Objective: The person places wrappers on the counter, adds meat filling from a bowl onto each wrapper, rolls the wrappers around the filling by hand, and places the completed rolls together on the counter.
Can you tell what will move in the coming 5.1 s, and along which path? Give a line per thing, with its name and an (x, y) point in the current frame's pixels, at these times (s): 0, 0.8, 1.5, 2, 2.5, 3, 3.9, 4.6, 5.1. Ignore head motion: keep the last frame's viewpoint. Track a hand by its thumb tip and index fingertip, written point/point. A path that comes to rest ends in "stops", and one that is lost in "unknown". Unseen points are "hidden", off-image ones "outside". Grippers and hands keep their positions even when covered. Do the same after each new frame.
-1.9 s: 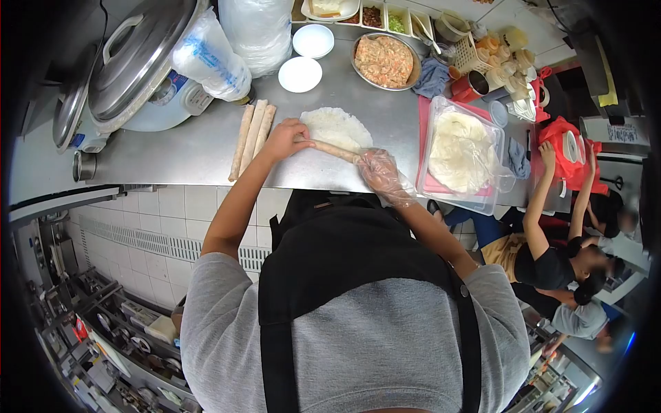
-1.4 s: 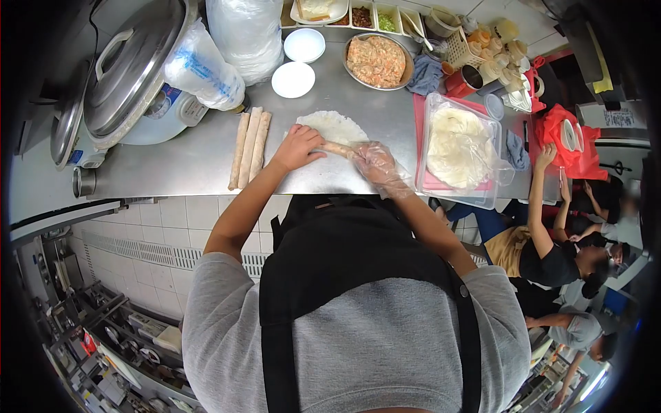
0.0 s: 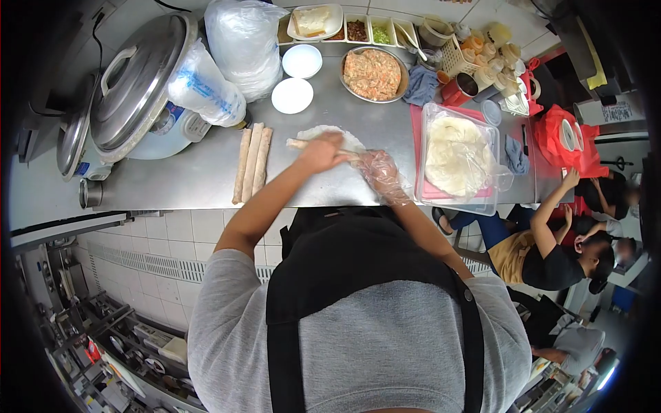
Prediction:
long filled spring roll: (326, 150) (331, 152) (325, 150) (328, 148) (327, 142) (330, 129) (338, 140) (357, 131) (370, 137)
left hand: (349, 158)/(341, 139) (333, 124)/(308, 113) (361, 160)/(358, 142) (315, 149)/(304, 140) (327, 147)/(325, 137) (340, 127)/(336, 122) (365, 153)/(362, 136) (393, 141)/(383, 134) (410, 153)/(411, 126)
right hand: (361, 165)/(361, 157) (360, 165)/(363, 158) (360, 164)/(365, 161) (361, 157)/(366, 155) (352, 150)/(353, 145) (346, 138)/(346, 130) (379, 158)/(380, 149) (394, 125)/(392, 119) (394, 131)/(388, 120)

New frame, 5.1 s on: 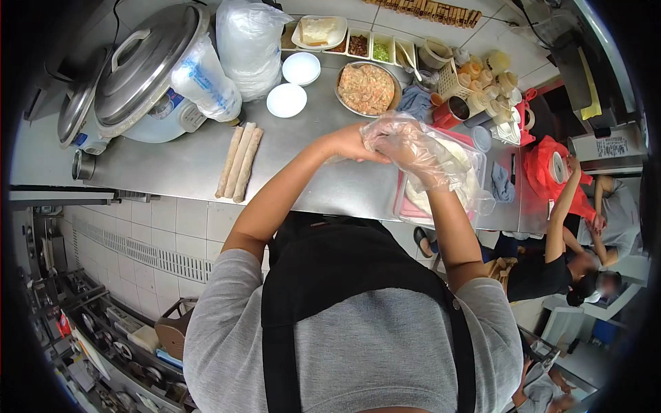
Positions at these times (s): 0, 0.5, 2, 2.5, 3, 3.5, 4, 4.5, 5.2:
long filled spring roll: (351, 147) (350, 144) (345, 142) (333, 169) (322, 160) (331, 152) (334, 152) (339, 147) (303, 161)
left hand: (388, 166)/(393, 140) (385, 154)/(374, 151) (378, 139)/(374, 129) (319, 135)/(309, 134) (347, 181)/(347, 154) (360, 164)/(359, 158) (363, 157)/(358, 148) (363, 157)/(355, 150) (335, 150)/(325, 153)
right hand: (375, 142)/(370, 132) (381, 144)/(373, 134) (371, 140)/(369, 135) (360, 154)/(361, 138) (355, 183)/(356, 179) (363, 163)/(362, 159) (359, 149)/(353, 136) (359, 153)/(351, 143) (303, 119)/(299, 116)

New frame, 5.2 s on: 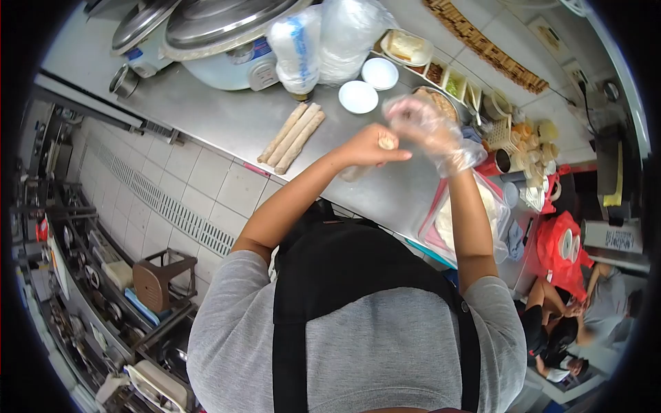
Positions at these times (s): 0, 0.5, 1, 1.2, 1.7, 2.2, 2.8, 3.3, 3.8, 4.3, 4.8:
long filled spring roll: (369, 158) (294, 150) (285, 135) (285, 135) (293, 132) stops
thin round white wrapper: (454, 217) (454, 217) (454, 217) (454, 217) (454, 217) (454, 217) (454, 217) (510, 244) (527, 256) (545, 256) (514, 221)
left hand: (404, 159)/(393, 158) (282, 164)/(275, 150) (270, 169)/(250, 159) (268, 167)/(249, 159) (288, 143)/(272, 120) (493, 242)/(500, 237) (472, 242)/(488, 234) (472, 244)/(478, 237) (502, 224)/(500, 222) (527, 212)/(525, 212) (485, 173)/(495, 177)
right hand: (395, 120)/(389, 116) (322, 144)/(318, 135) (317, 103)/(315, 96) (313, 102)/(310, 98) (336, 120)/(334, 100) (520, 252)/(531, 247) (477, 301)/(486, 297) (477, 292)/(487, 288) (498, 277)/(505, 269) (516, 231)/(515, 231) (542, 197)/(540, 193)

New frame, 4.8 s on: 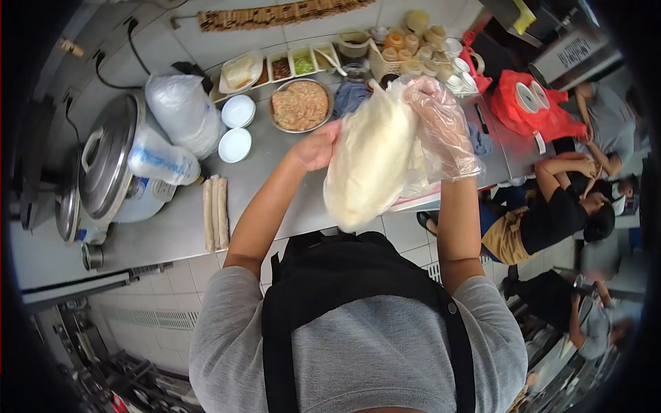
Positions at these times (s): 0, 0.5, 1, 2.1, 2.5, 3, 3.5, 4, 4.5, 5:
thin round white wrapper: (372, 157) (310, 179) (309, 178) (365, 157) (372, 225) (315, 181) (294, 186) (286, 188) (290, 190) (292, 189)
thin round white wrapper: hidden hidden hidden (300, 174) (406, 152) (398, 152) stops
left hand: (334, 130)/(361, 118) (283, 187)/(281, 178) (277, 187)/(276, 185) (267, 165)/(267, 157) (392, 115)/(395, 100) (291, 184)/(292, 157) (292, 202)/(292, 182) (303, 193)/(295, 178) (309, 171)/(317, 168) (309, 175)/(307, 168)
right hand: (410, 95)/(407, 92) (328, 144)/(334, 141) (291, 177)/(295, 186) (397, 158)/(386, 144) (376, 209)/(364, 205) (342, 143)/(336, 140) (293, 143)/(296, 116) (288, 137)/(286, 118) (317, 159)/(322, 149) (325, 170)/(331, 169)

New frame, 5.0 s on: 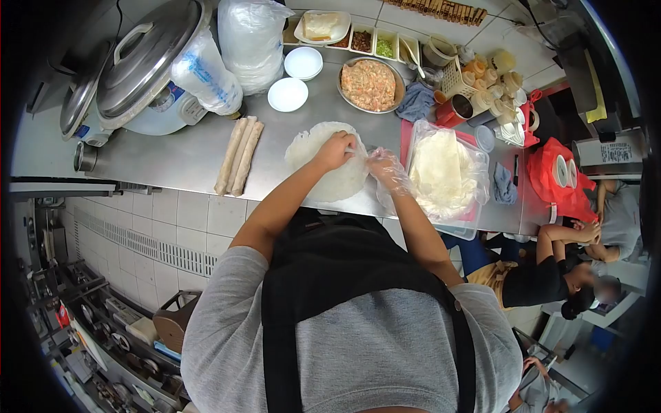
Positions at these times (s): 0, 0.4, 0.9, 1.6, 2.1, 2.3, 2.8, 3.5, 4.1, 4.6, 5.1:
portion of pink meat filling: hidden hidden (363, 98) (301, 164) (304, 163) (298, 159) (298, 162) (299, 163) (313, 163) (304, 162) (299, 163)
left hand: (351, 155)/(354, 147) (352, 159)/(368, 152) (298, 170)/(298, 138) (291, 167)/(288, 148) (293, 170)/(293, 156) (298, 172)/(289, 137) (294, 170)/(280, 142) (296, 175)/(287, 134) (298, 167)/(297, 135) (290, 169)/(291, 161) (294, 173)/(297, 152)
right hand: (370, 157)/(375, 158) (364, 115)/(376, 100) (349, 109)/(356, 94) (289, 153)/(285, 138) (300, 167)/(309, 163) (296, 166)/(299, 145) (299, 169)/(298, 157) (300, 169)/(293, 141) (333, 171)/(331, 140) (301, 165)/(296, 134) (300, 170)/(294, 141)

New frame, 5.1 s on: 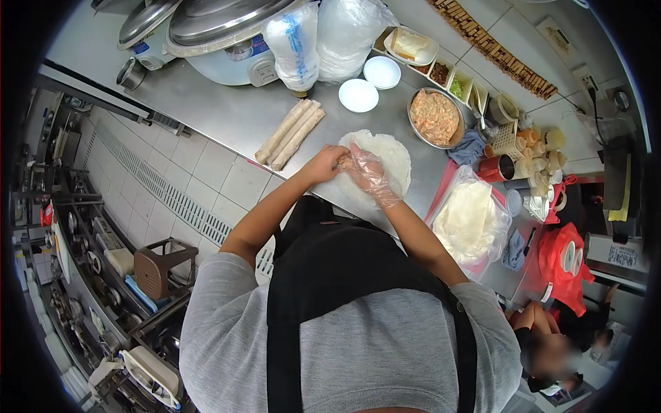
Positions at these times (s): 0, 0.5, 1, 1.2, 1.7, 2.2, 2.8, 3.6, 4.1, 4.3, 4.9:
right hand: (346, 170)/(352, 141) (362, 179)/(373, 148) (358, 176)/(367, 147) (342, 159)/(347, 135) (337, 167)/(349, 138) (355, 175)/(366, 147) (343, 167)/(357, 133) (359, 173)/(363, 149) (348, 172)/(350, 143) (354, 177)/(357, 150) (369, 184)/(377, 154)

